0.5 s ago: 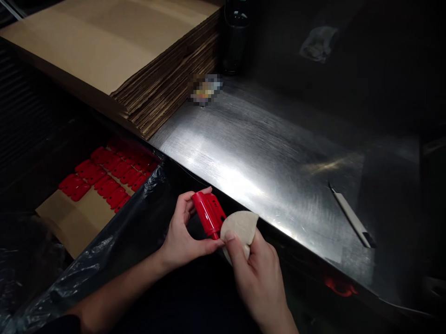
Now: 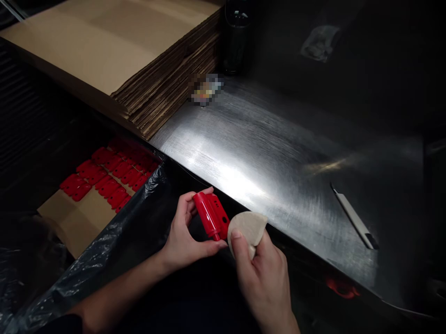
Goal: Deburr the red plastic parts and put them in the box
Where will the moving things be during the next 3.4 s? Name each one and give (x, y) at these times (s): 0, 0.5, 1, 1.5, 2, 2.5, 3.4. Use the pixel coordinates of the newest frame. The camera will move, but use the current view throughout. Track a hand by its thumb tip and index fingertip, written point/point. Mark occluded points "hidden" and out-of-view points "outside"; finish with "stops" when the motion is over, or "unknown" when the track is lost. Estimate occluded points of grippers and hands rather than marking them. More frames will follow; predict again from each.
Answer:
red plastic part: (211, 215) (208, 214) (210, 215) (221, 227) (220, 222) (230, 217) (219, 232)
beige half-round pad: (247, 231) (239, 228) (241, 230) (255, 216) (277, 209) (293, 196) (282, 190)
left hand: (227, 246)/(201, 197) (223, 241)/(200, 197) (223, 241)/(201, 196) (226, 263)/(213, 199) (225, 253)/(214, 196) (236, 246)/(224, 193) (215, 242)/(215, 208)
right hand: (235, 230)/(234, 244) (231, 226)/(229, 238) (231, 228)/(230, 240) (245, 215)/(248, 228) (264, 207)/(267, 217) (280, 192)/(287, 202) (288, 214)/(290, 211)

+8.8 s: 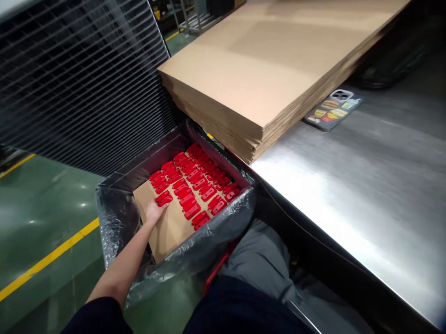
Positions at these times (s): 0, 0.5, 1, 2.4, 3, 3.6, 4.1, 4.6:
red plastic part: hidden hidden hidden hidden outside outside outside (444, 253)
red plastic part: hidden hidden hidden hidden (284, 272) (271, 255) (262, 242) (311, 297)
thin red plastic sprue: hidden hidden hidden hidden (355, 328) (327, 304) (306, 287) outside
left hand: (168, 200)/(164, 197) (177, 191)/(174, 194) (324, 283)/(316, 274) unknown

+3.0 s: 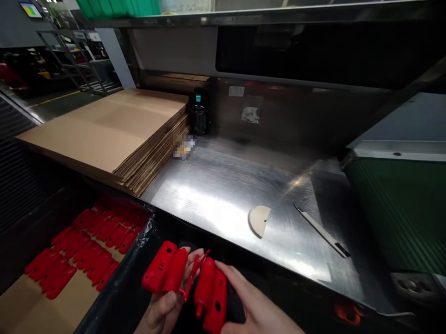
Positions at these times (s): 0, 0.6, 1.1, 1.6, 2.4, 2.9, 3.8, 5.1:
red plastic part: (211, 295) (220, 280) (227, 269) (220, 207) stops
red plastic part: (166, 270) (156, 263) (149, 257) (178, 275) (193, 277) (198, 270) (196, 265) (200, 275)
thin red plastic sprue: (193, 275) (180, 272) (169, 269) (203, 289) (221, 291) (221, 285) (218, 276) (223, 290)

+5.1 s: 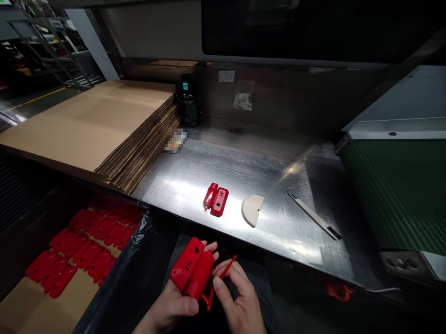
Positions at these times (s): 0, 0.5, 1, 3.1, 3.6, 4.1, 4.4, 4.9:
red plastic part: (193, 268) (197, 286) (209, 266) hidden hidden (226, 295) (226, 291) (217, 288)
thin red plastic sprue: (216, 281) (221, 300) (246, 287) hidden hidden hidden hidden hidden
left hand: (189, 307)/(201, 245) (212, 304)/(190, 242) (212, 282)/(214, 257) unknown
right hand: (216, 277)/(213, 284) (213, 277)/(212, 303) (242, 287)/(248, 303) unknown

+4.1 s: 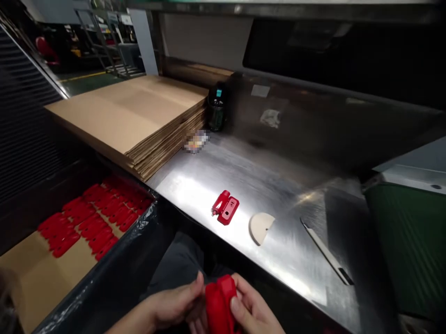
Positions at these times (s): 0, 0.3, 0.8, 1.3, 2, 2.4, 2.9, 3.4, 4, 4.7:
white utility knife: (326, 252) (326, 252) (321, 248) (318, 262) (272, 290) (238, 310) (238, 311) (239, 314) (239, 317) (236, 308)
red plastic part: (220, 304) (221, 301) (214, 295) (207, 307) (210, 313) (211, 322) (210, 321) (211, 325) (210, 325) (209, 318)
left hand: (202, 282)/(229, 302) outside/(220, 255) outside/(222, 260) outside/(219, 267) outside/(223, 267) outside/(226, 273) outside/(226, 269) outside/(228, 272) outside/(232, 274) outside/(230, 273)
right hand: (234, 291)/(220, 292) (229, 276)/(217, 274) (293, 240)/(296, 244) (303, 248)/(301, 257) unknown

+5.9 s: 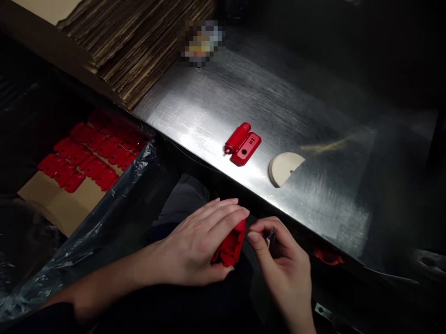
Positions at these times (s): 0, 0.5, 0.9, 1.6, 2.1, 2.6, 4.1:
white utility knife: (269, 238) (261, 237) (257, 238) (250, 241) (256, 250) (252, 251) (245, 232)
red plastic part: (231, 244) (232, 245) (233, 242) (230, 238) (233, 236) (233, 235) (226, 237)
left hand: (232, 263)/(252, 215) (231, 263)/(252, 216) (238, 273)/(253, 214) (233, 295)/(234, 203) (231, 284)/(232, 203) (228, 273)/(230, 199) (230, 277)/(244, 206)
right hand: (249, 227)/(250, 234) (248, 226)/(245, 236) (267, 215)/(259, 232) (237, 225)/(222, 233) (250, 222)/(233, 232) (250, 219)/(233, 220) (236, 226)/(222, 234)

